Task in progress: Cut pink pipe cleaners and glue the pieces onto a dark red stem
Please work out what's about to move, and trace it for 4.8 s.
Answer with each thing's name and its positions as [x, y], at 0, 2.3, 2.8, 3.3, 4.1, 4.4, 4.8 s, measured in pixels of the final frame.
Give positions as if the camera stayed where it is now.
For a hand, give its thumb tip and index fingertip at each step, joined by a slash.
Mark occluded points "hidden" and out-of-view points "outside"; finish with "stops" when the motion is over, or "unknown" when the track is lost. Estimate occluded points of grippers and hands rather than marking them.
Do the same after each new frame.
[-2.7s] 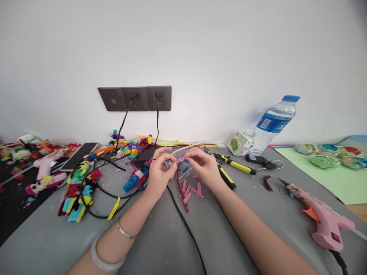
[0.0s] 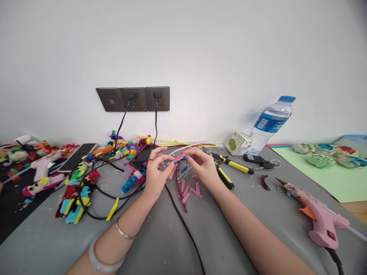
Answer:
pink hot glue gun: [318, 214] [318, 214] [321, 211] [281, 186] [225, 151] [218, 158] [213, 163]

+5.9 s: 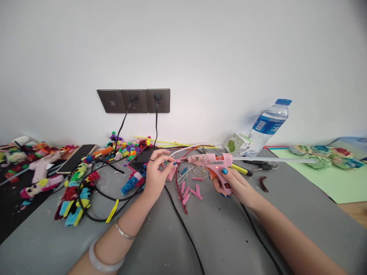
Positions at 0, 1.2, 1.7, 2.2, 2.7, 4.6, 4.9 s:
pink hot glue gun: [214, 163] [224, 158] [214, 165] [214, 165] [215, 163] [315, 212] [315, 212]
right hand: [220, 168]/[212, 183] [230, 163]/[215, 175] [221, 169]/[215, 187] [220, 169]/[215, 186] [222, 169]/[223, 193] [270, 218]/[273, 217] [197, 190]/[193, 194]

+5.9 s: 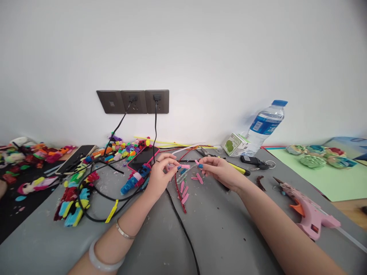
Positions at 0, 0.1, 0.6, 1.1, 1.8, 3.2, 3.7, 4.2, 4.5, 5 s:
pink pipe cleaner piece: [185, 167] [185, 167] [189, 174] [190, 175] [190, 174] [185, 167] [190, 174] stops
pink pipe cleaner piece: [197, 163] [198, 162] [193, 167] [190, 171] [190, 172] [188, 168] [189, 172] [191, 174] stops
left hand: [175, 166]/[179, 166] [176, 167]/[179, 167] [183, 170]/[184, 172] [182, 170]/[184, 172] [182, 171]/[184, 173] [181, 167]/[181, 168] [183, 169]/[184, 172] stops
right hand: [198, 165]/[198, 166] [198, 165]/[198, 165] [193, 168]/[194, 172] [191, 171]/[193, 174] [189, 173]/[192, 176] [192, 169]/[191, 166] [191, 170]/[192, 172] [190, 172]/[192, 176] stops

